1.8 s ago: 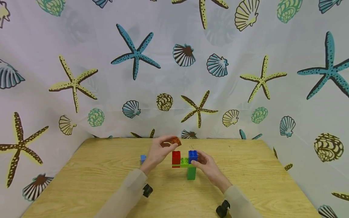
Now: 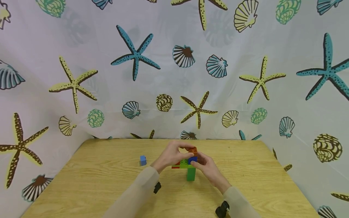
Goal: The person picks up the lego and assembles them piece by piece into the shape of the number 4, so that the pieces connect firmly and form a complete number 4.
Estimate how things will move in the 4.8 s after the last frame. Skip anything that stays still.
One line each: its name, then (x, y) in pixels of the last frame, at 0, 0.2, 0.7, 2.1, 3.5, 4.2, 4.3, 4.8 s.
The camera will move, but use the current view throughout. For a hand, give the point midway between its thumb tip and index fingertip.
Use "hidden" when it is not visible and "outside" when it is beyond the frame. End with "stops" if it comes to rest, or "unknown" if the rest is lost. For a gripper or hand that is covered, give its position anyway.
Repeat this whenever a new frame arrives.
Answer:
left hand: (184, 147) (184, 147) (183, 148) (169, 140) (141, 147) (141, 153) stops

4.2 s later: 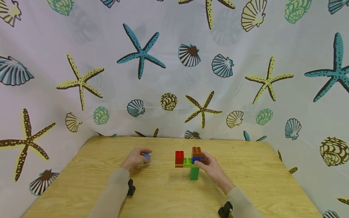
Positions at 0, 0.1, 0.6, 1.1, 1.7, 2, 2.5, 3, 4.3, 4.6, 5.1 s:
light blue lego brick: (147, 158) (147, 158) (148, 158) (153, 155) (164, 149) (169, 146) (175, 147) (180, 149) stops
left hand: (144, 151) (144, 151) (143, 153) (149, 150) (159, 145) (163, 143) (169, 143) (173, 145) stops

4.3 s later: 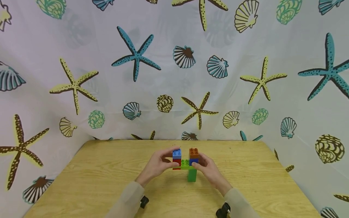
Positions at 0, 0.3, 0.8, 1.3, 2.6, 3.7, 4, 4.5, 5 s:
brown lego brick: (194, 153) (194, 153) (194, 153) (194, 153) (192, 148) (187, 154) (186, 156) stops
red, green and blue lego assembly: (187, 166) (187, 166) (186, 166) (186, 166) (186, 165) (181, 167) stops
left hand: (170, 150) (170, 150) (170, 149) (168, 149) (166, 149) (164, 154) (163, 155) stops

